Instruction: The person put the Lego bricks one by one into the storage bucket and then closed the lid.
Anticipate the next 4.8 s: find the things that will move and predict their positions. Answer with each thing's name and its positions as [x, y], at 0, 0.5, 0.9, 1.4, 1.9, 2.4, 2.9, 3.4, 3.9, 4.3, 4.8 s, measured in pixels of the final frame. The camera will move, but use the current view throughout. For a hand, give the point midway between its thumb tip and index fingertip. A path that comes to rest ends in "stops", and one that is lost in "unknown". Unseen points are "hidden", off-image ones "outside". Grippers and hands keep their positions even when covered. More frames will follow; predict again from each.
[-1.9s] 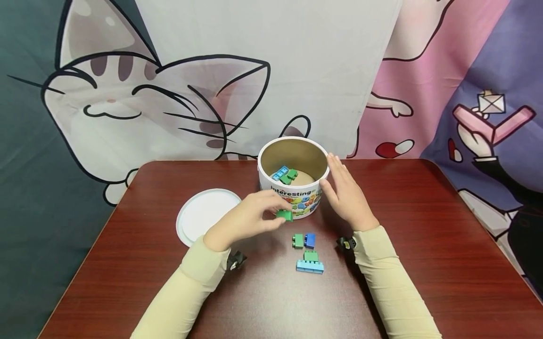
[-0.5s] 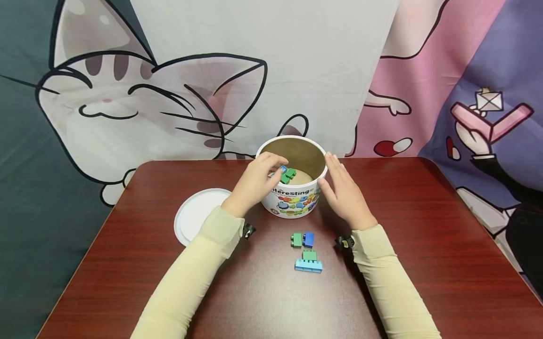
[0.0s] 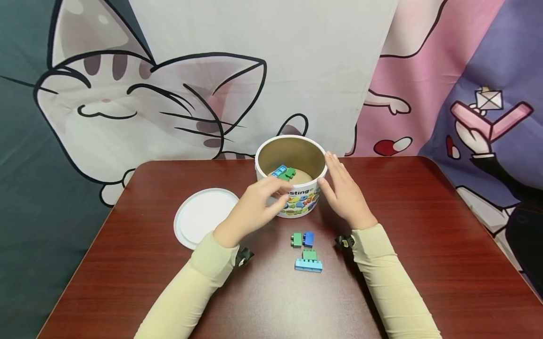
long light blue Lego brick: [309, 266] [309, 266] [309, 266] [309, 265] [310, 266] [310, 253] [303, 222] [291, 174] [293, 160] [289, 182] hidden
left hand: [290, 194] [297, 241] [296, 258] [298, 266] [298, 266] [299, 256] [293, 227] [281, 182] [284, 165] [285, 166] [291, 188]

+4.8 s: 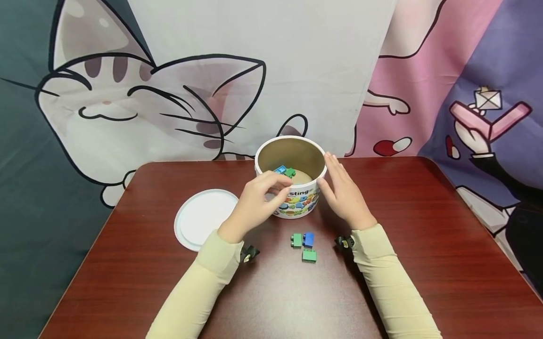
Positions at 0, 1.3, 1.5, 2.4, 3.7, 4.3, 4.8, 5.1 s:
small green Lego brick: [296, 240] [296, 240] [297, 239] [297, 233] [287, 178] hidden hidden hidden
left hand: [290, 188] [297, 241] [298, 242] [298, 235] [288, 180] [282, 165] [287, 179] [296, 199]

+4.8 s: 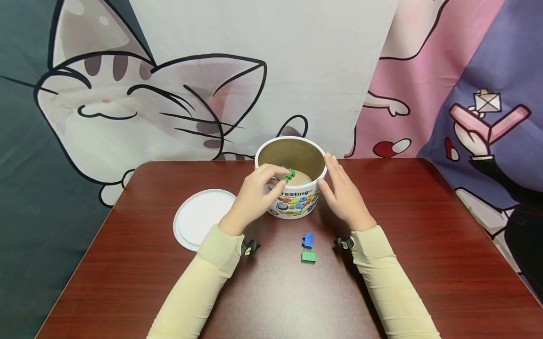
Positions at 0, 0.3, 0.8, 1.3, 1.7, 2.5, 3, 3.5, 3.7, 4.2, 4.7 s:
dark blue Lego brick: [307, 240] [307, 240] [307, 240] [307, 240] [308, 240] [309, 234] [307, 223] [298, 199] [293, 187] [289, 169] [295, 163]
left hand: [287, 179] [296, 199] [304, 225] [306, 237] [309, 241] [309, 236] [306, 224] [296, 200] [291, 189] [288, 170] [294, 162]

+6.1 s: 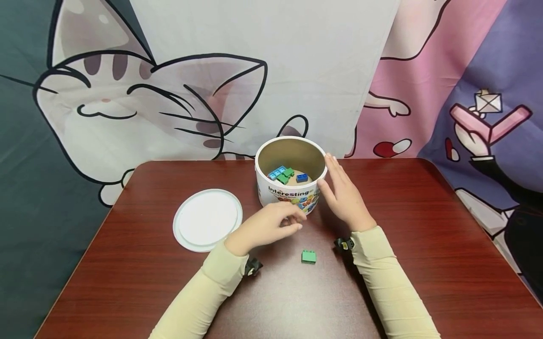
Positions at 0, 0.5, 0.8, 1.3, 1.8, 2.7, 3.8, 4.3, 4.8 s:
green Lego brick: [309, 256] [309, 256] [309, 256] [309, 257] [309, 254] [300, 222] [287, 170] [284, 180] [284, 180]
left hand: [302, 224] [308, 247] [311, 256] [312, 261] [311, 256] [303, 223] [288, 168] [284, 166] [279, 168]

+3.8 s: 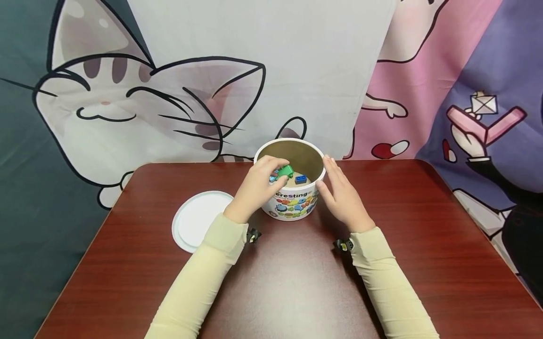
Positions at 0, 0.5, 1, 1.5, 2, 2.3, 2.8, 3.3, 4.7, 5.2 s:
round white bucket lid: [201, 218] [201, 218] [201, 218] [201, 218] [201, 218] [201, 218] [206, 223] [217, 227] [224, 215] [221, 212]
left hand: [286, 170] [283, 167] [278, 169] [250, 174] [211, 173] [192, 181] [185, 201] [196, 203] [191, 199] [184, 179]

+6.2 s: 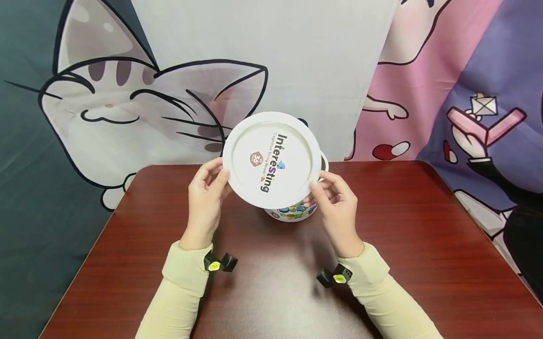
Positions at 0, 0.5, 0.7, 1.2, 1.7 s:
round white bucket lid: [272, 160] [286, 159] [292, 161] stops
left hand: [225, 165] [244, 162] [253, 161] [256, 163] [257, 156]
right hand: [312, 179] [324, 167] [329, 165] [325, 167] [329, 164]

